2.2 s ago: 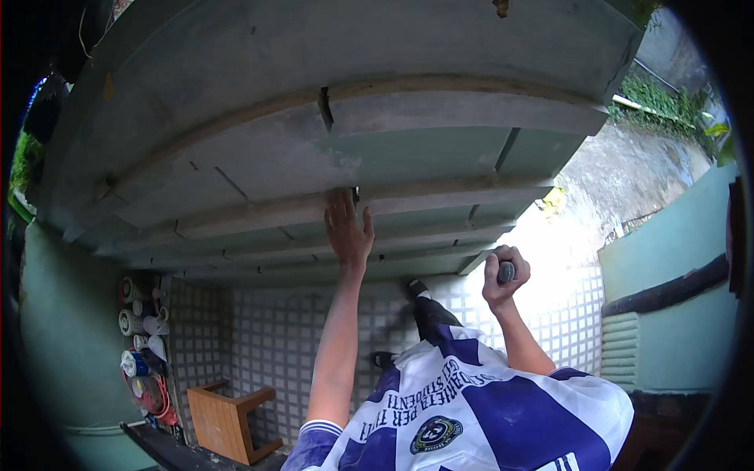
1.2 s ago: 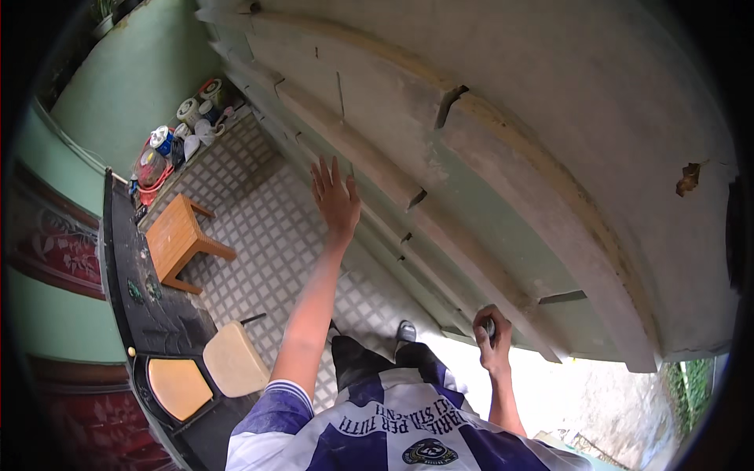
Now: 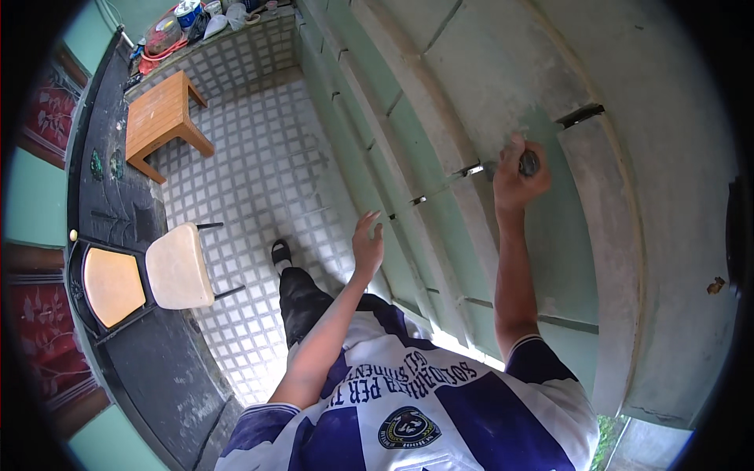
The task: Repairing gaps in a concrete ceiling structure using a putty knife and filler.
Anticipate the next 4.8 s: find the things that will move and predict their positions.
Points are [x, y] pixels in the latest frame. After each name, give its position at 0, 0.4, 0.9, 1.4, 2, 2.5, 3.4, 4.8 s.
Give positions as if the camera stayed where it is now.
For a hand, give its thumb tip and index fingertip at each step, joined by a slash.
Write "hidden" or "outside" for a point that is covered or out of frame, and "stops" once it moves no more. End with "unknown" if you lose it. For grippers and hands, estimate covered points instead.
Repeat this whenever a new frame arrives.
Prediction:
putty knife with dark handle: [516, 165] [522, 178] [487, 187] [456, 216] [471, 156] [471, 125] [474, 122] [437, 102]
left hand: [379, 227]/[377, 213] [381, 215]/[381, 201] [358, 180]/[368, 160] [413, 95]/[432, 84] outside outside outside outside
right hand: [514, 138]/[513, 152] [527, 145]/[519, 164] [475, 181]/[495, 187] [442, 223]/[476, 211] [457, 143]/[496, 165] [481, 119]/[504, 146] [484, 118]/[503, 144] [445, 97]/[464, 123]

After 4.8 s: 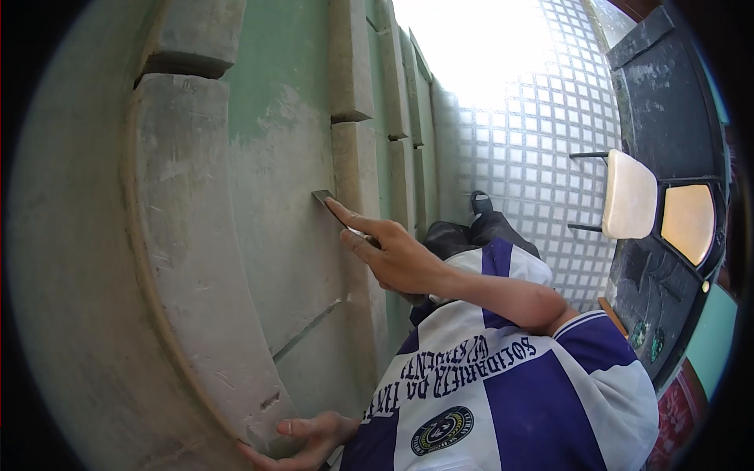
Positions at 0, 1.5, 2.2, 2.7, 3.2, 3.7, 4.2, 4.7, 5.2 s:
putty knife with dark handle: [357, 231] [290, 174] [284, 183] [278, 162] [282, 188] [282, 170] [281, 176] [303, 177] [298, 167]
right hand: [345, 234]/[330, 195] [284, 188]/[268, 150] [279, 195]/[265, 157] [277, 178]/[266, 137] [279, 199]/[266, 156] [277, 177]/[266, 137] [282, 188]/[266, 145] [297, 189]/[282, 152] [300, 184]/[283, 148]

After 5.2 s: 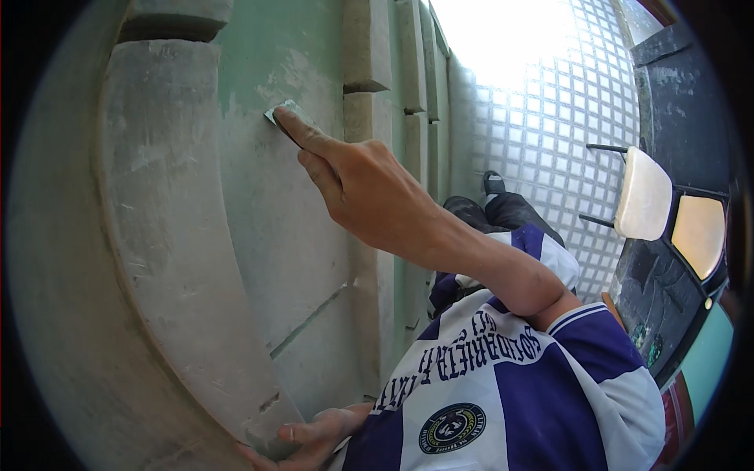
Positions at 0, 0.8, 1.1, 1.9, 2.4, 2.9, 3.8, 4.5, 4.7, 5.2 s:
putty knife with dark handle: [306, 144] [310, 141] [310, 142] [299, 117] [311, 142] [308, 137] [307, 137] [465, 198] [491, 241] [538, 238]
left hand: [280, 438]/[232, 444] [280, 438]/[237, 449] [280, 441]/[235, 449] [284, 438]/[237, 446] [282, 436]/[236, 447] [283, 436]/[238, 446] [273, 425]/[235, 444] [274, 427]/[234, 427] [272, 420]/[238, 421] [259, 405]/[234, 417]
right hand: [308, 163]/[290, 122] [308, 160]/[291, 114] [304, 155]/[293, 109] [304, 151]/[287, 106] [304, 154]/[289, 110] [309, 156]/[295, 115] [304, 150]/[294, 109] [448, 186]/[441, 184] [472, 233]/[466, 231] [525, 242]/[517, 238]

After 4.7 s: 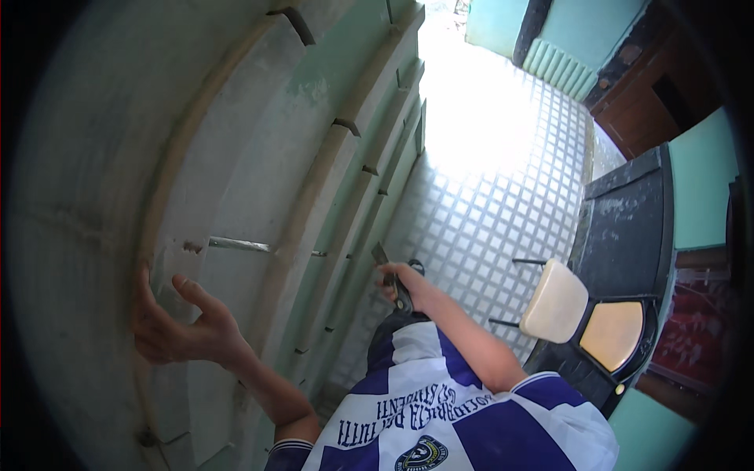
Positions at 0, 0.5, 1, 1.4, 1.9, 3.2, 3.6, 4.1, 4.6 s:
putty knife with dark handle: [395, 283] [437, 292] [435, 149] [388, 105] [371, 78] [351, 84] [342, 90] [351, 100] [361, 52]
left hand: [173, 277]/[141, 269] [170, 263]/[142, 262] [151, 275]/[141, 285] [153, 272]/[145, 284] [160, 268]/[150, 276] [152, 286]/[143, 282] [148, 287]/[144, 277] [153, 282]/[147, 275] [151, 290]/[144, 285]
right hand: [381, 270]/[376, 269] [424, 291]/[418, 288] [451, 159]/[439, 142] [394, 82]/[386, 66] [345, 69]/[369, 75] [331, 78]/[351, 83] [316, 96]/[338, 99] [330, 95]/[356, 100] [349, 35]/[377, 52]

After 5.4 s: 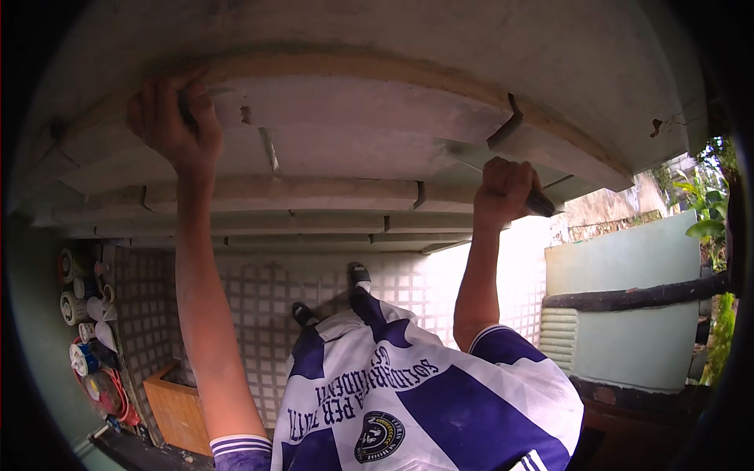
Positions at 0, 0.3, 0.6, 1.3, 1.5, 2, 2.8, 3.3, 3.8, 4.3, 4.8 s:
putty knife with dark handle: [504, 186] [489, 174] [493, 181] [495, 179] [493, 179] [503, 178] [488, 182] [490, 182] [489, 181] [478, 180] [471, 184]
left hand: [194, 84]/[202, 71] [197, 83]/[199, 66] [197, 83]/[200, 68] [197, 82]/[202, 68] [197, 82]/[202, 68] [198, 85]/[203, 72] [189, 87]/[194, 72] [185, 91]/[192, 70] [183, 91]/[190, 72] stops
right hand: [523, 163]/[511, 194] [512, 158]/[501, 187] [515, 165]/[505, 194] [515, 166]/[505, 196] [514, 164]/[504, 192] [523, 160]/[510, 189] [512, 165]/[499, 191] [515, 172]/[495, 197] [508, 167]/[494, 192] [497, 170]/[487, 192] [483, 169]/[477, 194]

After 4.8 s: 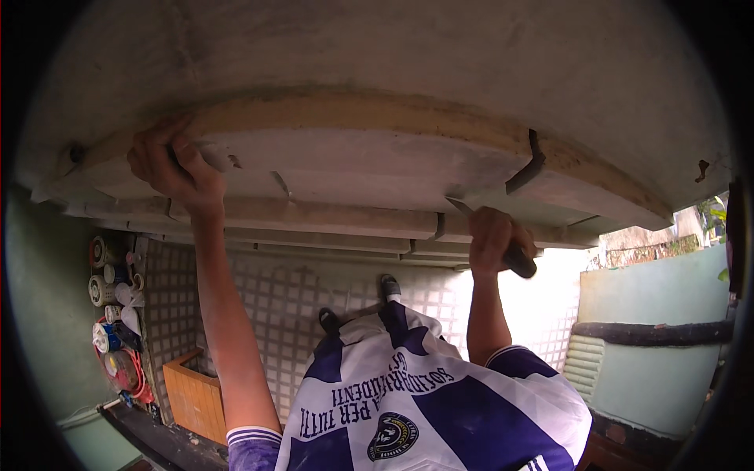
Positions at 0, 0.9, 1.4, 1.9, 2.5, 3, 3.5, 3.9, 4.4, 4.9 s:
putty knife with dark handle: [488, 230] [498, 227] [501, 232] [478, 262] [416, 271] [378, 227] [388, 231] [400, 224] [392, 214] [373, 220]
left hand: [179, 135]/[186, 113] [179, 135]/[187, 114] [187, 132]/[192, 113] [257, 211]/[187, 197] [250, 310]/[222, 295] [243, 290]/[219, 271] [273, 269]/[262, 249] [276, 246]/[274, 236] [269, 248]/[268, 235] [256, 226]/[262, 226]
right hand: [502, 214]/[494, 239] [519, 225]/[507, 247] [512, 222]/[501, 243] [470, 249]/[465, 256] [401, 258]/[416, 257] [337, 224]/[360, 250] [317, 263]/[344, 270] [324, 255]/[348, 260] [312, 242]/[334, 249] [302, 237]/[332, 246]

